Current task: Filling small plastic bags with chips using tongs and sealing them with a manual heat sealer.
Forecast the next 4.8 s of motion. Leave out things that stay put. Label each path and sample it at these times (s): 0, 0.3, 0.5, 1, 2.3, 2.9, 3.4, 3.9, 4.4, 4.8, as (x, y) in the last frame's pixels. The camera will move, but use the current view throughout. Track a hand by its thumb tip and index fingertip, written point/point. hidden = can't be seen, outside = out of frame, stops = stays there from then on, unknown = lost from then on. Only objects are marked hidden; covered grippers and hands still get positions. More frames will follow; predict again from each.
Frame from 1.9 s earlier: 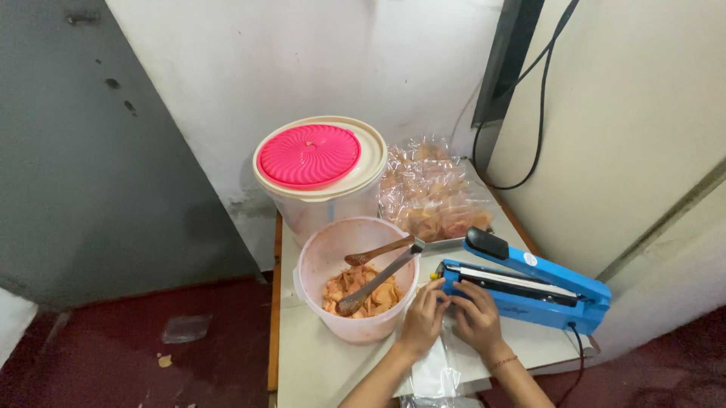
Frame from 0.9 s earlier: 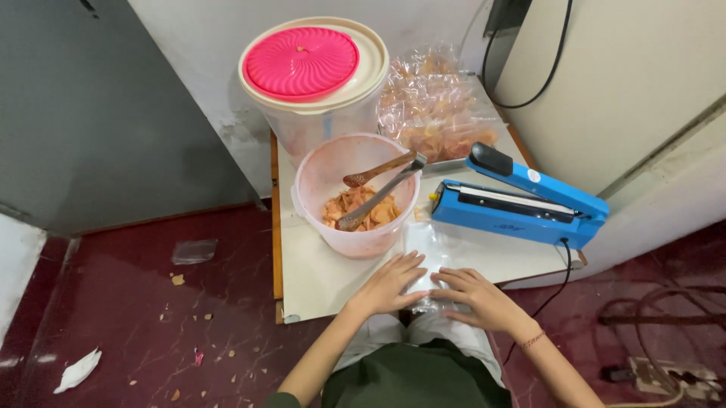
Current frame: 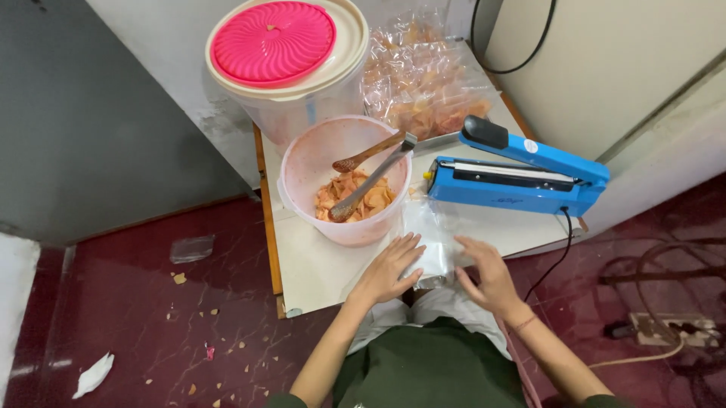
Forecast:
small clear plastic bag: (431, 244) (442, 242) (473, 243) (477, 235) (357, 177) (378, 188) (379, 174) (375, 178) (325, 145) (318, 138)
left hand: (423, 272)/(427, 249) (424, 272)/(427, 249) (427, 275)/(429, 250) (470, 245)/(482, 223) (371, 174)/(376, 163) (374, 186)/(390, 170) (379, 174)/(397, 164) (379, 172)/(381, 167) (317, 137)/(311, 142) (328, 121)/(318, 124)
right hand: (455, 267)/(458, 252) (468, 274)/(459, 268) (499, 265)/(493, 264) (491, 243)/(492, 242) (379, 165)/(375, 159) (397, 181)/(403, 170) (427, 168)/(422, 157) (419, 183)/(410, 184) (382, 128)/(367, 103) (369, 200)/(370, 167)

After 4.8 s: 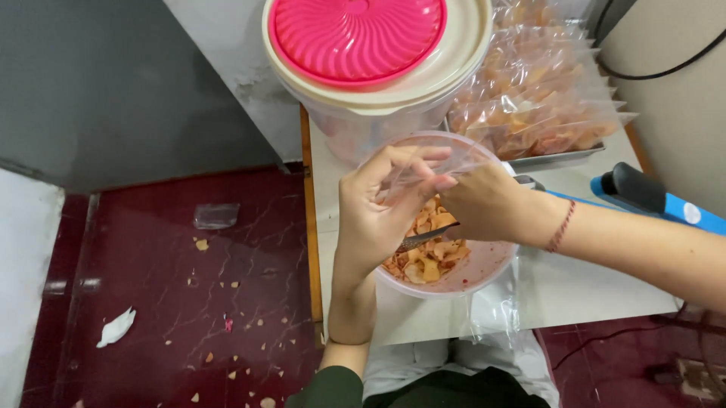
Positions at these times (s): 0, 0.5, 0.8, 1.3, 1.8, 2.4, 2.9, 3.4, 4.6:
small clear plastic bag: (425, 187) (396, 177) (403, 167) (396, 164) (393, 160) (363, 161) (403, 177) (420, 193) (418, 201)
metal tongs: (454, 221) (497, 197) (505, 185) (494, 182) (508, 182) (558, 194) (600, 180) (595, 179) (582, 183)
large yellow chip: hidden hidden hidden hidden hidden (462, 185) (490, 151) (481, 157) (473, 163)
left hand: (456, 179)/(438, 177) (424, 169)/(407, 173) (416, 168)/(399, 171) (416, 160)/(398, 169) (407, 154)/(386, 165) (367, 144)/(348, 142) (424, 181)/(404, 150) (442, 208)/(427, 163) (434, 196)/(429, 167)
right hand: (445, 236)/(451, 193) (486, 205)/(480, 216) (488, 200)/(488, 219) (474, 203)/(476, 213) (491, 193)/(486, 204) (580, 219)/(572, 186) (617, 205)/(605, 173) (610, 200)/(620, 234) (597, 200)/(590, 231)

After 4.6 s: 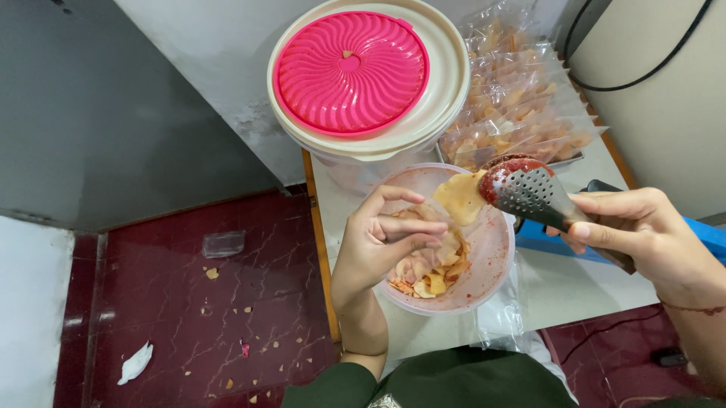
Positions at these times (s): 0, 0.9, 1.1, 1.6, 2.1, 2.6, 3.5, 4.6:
small clear plastic bag: (417, 238) (410, 232) (402, 228) (400, 231) (400, 232) (400, 231) (402, 232) (391, 233)
large yellow chip: (461, 196) (466, 187) (468, 189) (453, 207) (448, 208) (450, 208) (452, 200) (465, 192)
left hand: (431, 233)/(424, 208) (410, 218)/(422, 213) (408, 220)/(407, 209) (418, 231)/(405, 226) (424, 237)/(410, 232) (421, 234)/(412, 227) (424, 234)/(413, 228) (411, 230)/(403, 218)
right hand: (566, 223)/(564, 248) (573, 222)/(562, 222) (574, 224)/(572, 231) (566, 238)/(553, 229) (559, 237)/(545, 213) (557, 235)/(556, 240) (557, 228)/(558, 242) (571, 226)/(572, 240)

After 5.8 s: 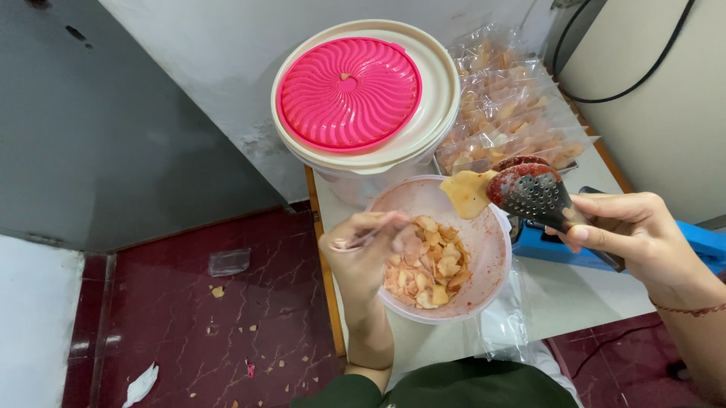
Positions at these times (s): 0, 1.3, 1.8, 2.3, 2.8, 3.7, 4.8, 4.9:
small clear plastic bag: (383, 243) (386, 226) (403, 245) (410, 243) (412, 242) (414, 253) (414, 248) (415, 247)
metal tongs: (552, 207) (554, 205) (545, 208) (539, 206) (542, 208) (553, 226) (560, 225) (561, 227)
large yellow chip: (466, 193) (469, 191) (456, 203) (451, 202) (453, 207) (449, 238) (439, 236) (440, 239)
left hand: (402, 223)/(398, 220) (397, 213)/(405, 207) (435, 238)/(430, 228) (440, 247)/(435, 237) (441, 250)/(441, 247) (446, 259)/(447, 258) (443, 247)/(445, 229) (443, 248)/(450, 223)
right hand: (572, 232)/(564, 229) (569, 228)/(570, 240) (566, 234)/(561, 225) (559, 233)/(544, 216) (564, 237)/(551, 207) (577, 251)/(558, 218) (592, 250)/(570, 206) (598, 249)/(578, 210)

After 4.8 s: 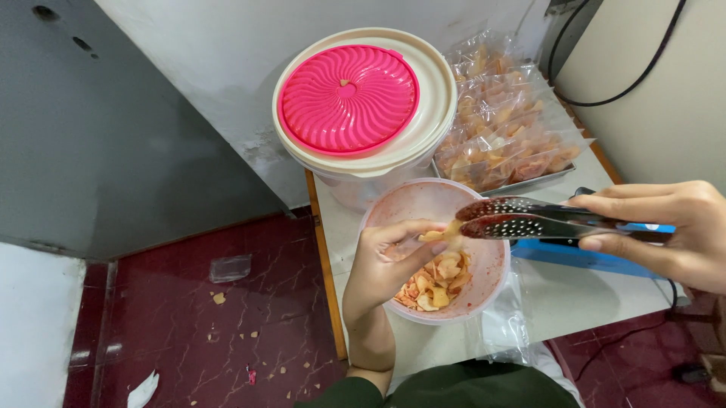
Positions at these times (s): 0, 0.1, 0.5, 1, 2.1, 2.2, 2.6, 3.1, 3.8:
small clear plastic bag: (413, 246) (413, 245) (418, 245) (412, 235) (418, 242) (418, 241) (422, 242) (409, 230) (387, 224)
metal tongs: (556, 222) (557, 224) (550, 223) (546, 221) (534, 231) (533, 232) (522, 233) (545, 215) (548, 234)
large yellow chip: (438, 236) (438, 236) (424, 248) hidden hidden hidden hidden hidden hidden
left hand: (442, 245)/(443, 228) (441, 245)/(448, 222) (443, 250)/(447, 224) (435, 242)/(430, 213) (445, 240)/(448, 217) (439, 241)/(448, 220) (445, 238)/(456, 224) (422, 228)/(429, 206) (399, 210)/(396, 198)
right hand: (588, 246)/(565, 203) (593, 245)/(573, 207) (582, 245)/(564, 207) (577, 243)/(556, 206) (567, 246)/(541, 214) (566, 247)/(540, 216) (535, 245)/(518, 219) (571, 230)/(564, 197) (573, 256)/(560, 216)

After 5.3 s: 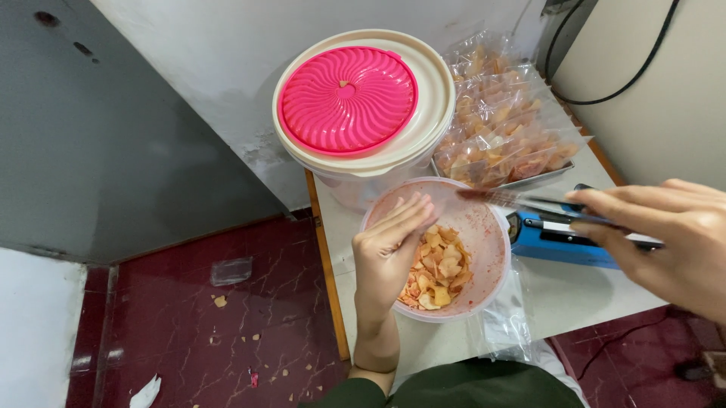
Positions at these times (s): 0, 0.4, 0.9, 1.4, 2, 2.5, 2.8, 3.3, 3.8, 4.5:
small clear plastic bag: (406, 224) (387, 226) (392, 227) (379, 231) (372, 218) (353, 223) (354, 225) (322, 205) (315, 218) (385, 242)
metal tongs: (556, 212) (542, 237) (524, 244) (506, 238) (472, 227) (466, 229) (482, 216) (538, 245) (528, 265) (570, 188)
large yellow chip: hidden hidden (399, 238) (389, 238) (402, 236) (389, 243) (387, 254) (366, 222) (352, 229) hidden
left hand: (430, 226)/(431, 207) (402, 214)/(402, 201) (388, 213)/(398, 201) (368, 212)/(376, 210) (371, 215)/(336, 204) (337, 219)/(350, 199) (351, 221)/(350, 205) (327, 228)/(323, 211) (317, 230)/(333, 229) (414, 237)/(412, 231)
right hand: (580, 227)/(570, 193) (552, 258)/(539, 219) (506, 265)/(492, 223) (484, 252)/(473, 224) (447, 244)/(449, 251) (448, 242)/(449, 250) (474, 228)/(472, 234) (533, 254)/(519, 238) (524, 277)/(514, 254) (582, 217)/(587, 186)

